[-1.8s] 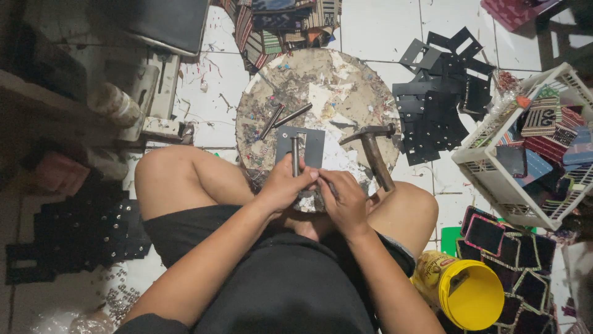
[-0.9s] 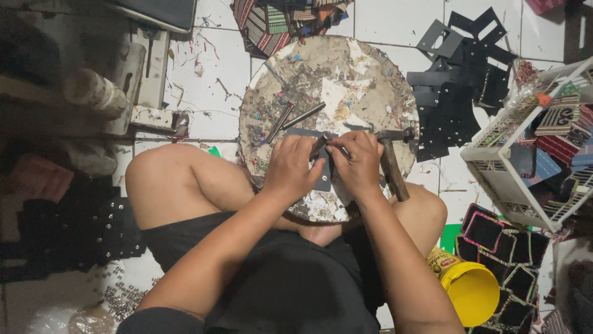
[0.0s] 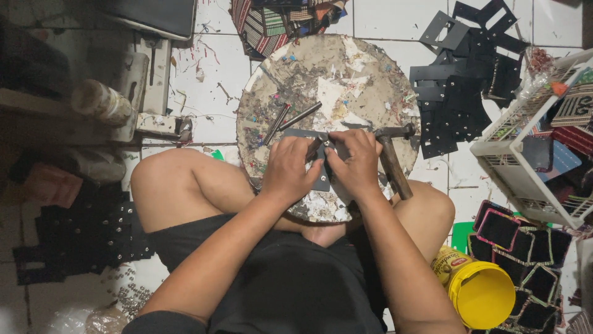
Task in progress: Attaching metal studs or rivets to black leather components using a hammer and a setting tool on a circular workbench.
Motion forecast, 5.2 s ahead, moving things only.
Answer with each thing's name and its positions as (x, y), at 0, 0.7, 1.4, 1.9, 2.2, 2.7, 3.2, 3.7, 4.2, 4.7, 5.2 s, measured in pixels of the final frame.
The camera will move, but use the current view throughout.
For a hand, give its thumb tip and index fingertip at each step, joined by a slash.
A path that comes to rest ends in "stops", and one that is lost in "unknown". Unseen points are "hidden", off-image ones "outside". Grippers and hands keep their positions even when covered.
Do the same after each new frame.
metal setting tool rod: (313, 148) (314, 146) (315, 141) (317, 129) (319, 132) (324, 134) (330, 135) (334, 138) (328, 142) stops
claw hammer with wooden handle: (391, 158) (391, 158) (391, 158) (391, 158) (391, 158) (391, 158) (391, 158) (400, 149) (361, 151) (361, 152) (363, 155)
left hand: (319, 162)/(312, 149) (319, 161)/(311, 150) (321, 149)/(328, 138) (326, 141)/(330, 133) (330, 142)/(331, 136) (326, 146)/(327, 141) (326, 147)/(325, 143) (324, 149)/(325, 148) (324, 151)/(326, 146) stops
right hand: (326, 152)/(331, 138) (325, 150)/(331, 139) (324, 186)/(327, 176) (324, 186)/(327, 176) (324, 185)/(327, 175) (324, 185)/(327, 175) (342, 181)/(345, 173) (391, 162)/(400, 162) (356, 170)/(373, 178) (356, 173)/(374, 183) (354, 176)/(375, 183)

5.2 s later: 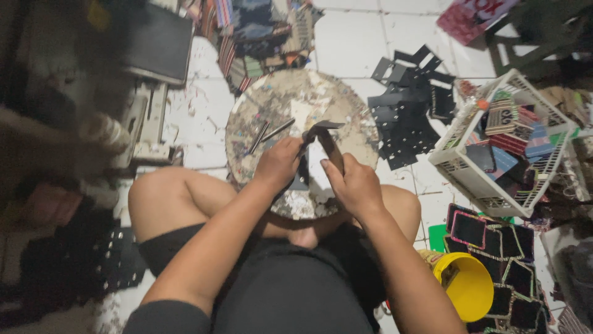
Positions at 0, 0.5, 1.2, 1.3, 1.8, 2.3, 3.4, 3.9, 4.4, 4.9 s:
metal setting tool rod: (303, 146) (294, 142) (231, 149) (231, 156) (248, 182) (245, 187) (265, 203) (275, 208) (223, 192) (222, 194)
claw hammer with wooden handle: (330, 147) (347, 148) (348, 153) stops
black slotted leather piece: (299, 173) (299, 173) (313, 200) (315, 207) (309, 215) (307, 205) (303, 208) (308, 218) (284, 199) (283, 203)
left hand: (298, 155)/(301, 147) (298, 149)/(296, 148) (251, 159)/(260, 167) (251, 164)/(253, 165) (278, 195)/(262, 193) (277, 196)/(263, 195) (293, 209)/(278, 213) (310, 224)/(286, 224) (267, 192)/(242, 200) (267, 195)/(241, 202)
right hand: (324, 163)/(343, 172) (345, 165)/(360, 154) (329, 192)/(329, 184) (331, 199)/(330, 191) (329, 207)/(325, 197) (332, 199)/(332, 191) (309, 214)/(308, 208) (314, 219)/(313, 219) (305, 216)/(307, 206) (301, 219)/(305, 216)

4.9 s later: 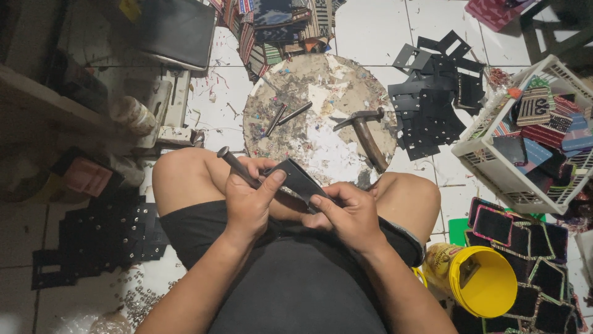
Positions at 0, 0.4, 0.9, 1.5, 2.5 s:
metal setting tool rod: (239, 168) (260, 171) (293, 183) (279, 168) (262, 183)
black slotted leather piece: (298, 183) (307, 199) (312, 202) (311, 189) (303, 178)
left hand: (282, 170)/(257, 177) (298, 185)/(274, 181) (312, 197)/(297, 199) (296, 177)/(295, 192) (286, 187)/(272, 192)
right hand: (315, 198)/(319, 195) (326, 190)/(321, 176) (319, 196)/(313, 197) (317, 206)/(319, 182) (329, 179)/(325, 182)

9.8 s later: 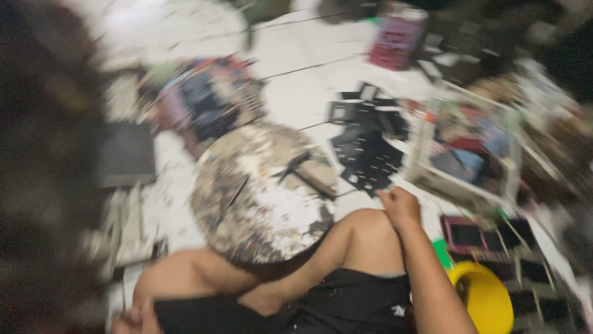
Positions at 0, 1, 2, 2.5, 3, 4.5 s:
metal setting tool rod: hidden outside outside outside outside (231, 234)
black slotted leather piece: hidden hidden hidden (372, 168) (376, 169) (275, 214)
left hand: (157, 299)/(147, 310) outside (144, 329)/outside unknown
right hand: (378, 193)/(390, 201) (252, 254)/(239, 233) (349, 193)/(350, 196) (365, 171)/(375, 166) (374, 173)/(376, 173) (305, 218)/(303, 210)

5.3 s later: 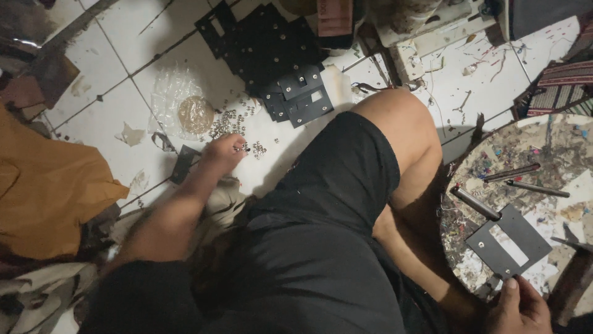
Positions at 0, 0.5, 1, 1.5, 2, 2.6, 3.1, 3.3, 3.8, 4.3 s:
black slotted leather piece: (509, 243) (504, 240) (505, 240) (505, 240) (507, 246) (564, 312) outside (521, 309) (490, 260) (493, 250)
left hand: (243, 151)/(243, 142) (254, 146)/(248, 146) (404, 225)/(411, 226) (459, 273)/(464, 263) (514, 241)/(538, 225) (579, 323)/(580, 317) (549, 330)/(561, 328) (521, 309)/(531, 305) (408, 133)/(415, 121) (226, 128)/(224, 117)
right hand: (513, 283)/(520, 279) (508, 282)/(517, 278) (431, 268)/(458, 258) (468, 294)/(475, 286) (513, 307)/(528, 304) (566, 329)/(577, 329) (538, 325)/(561, 329) (517, 316)/(526, 313) (502, 281)/(519, 285) (507, 277)/(521, 284)

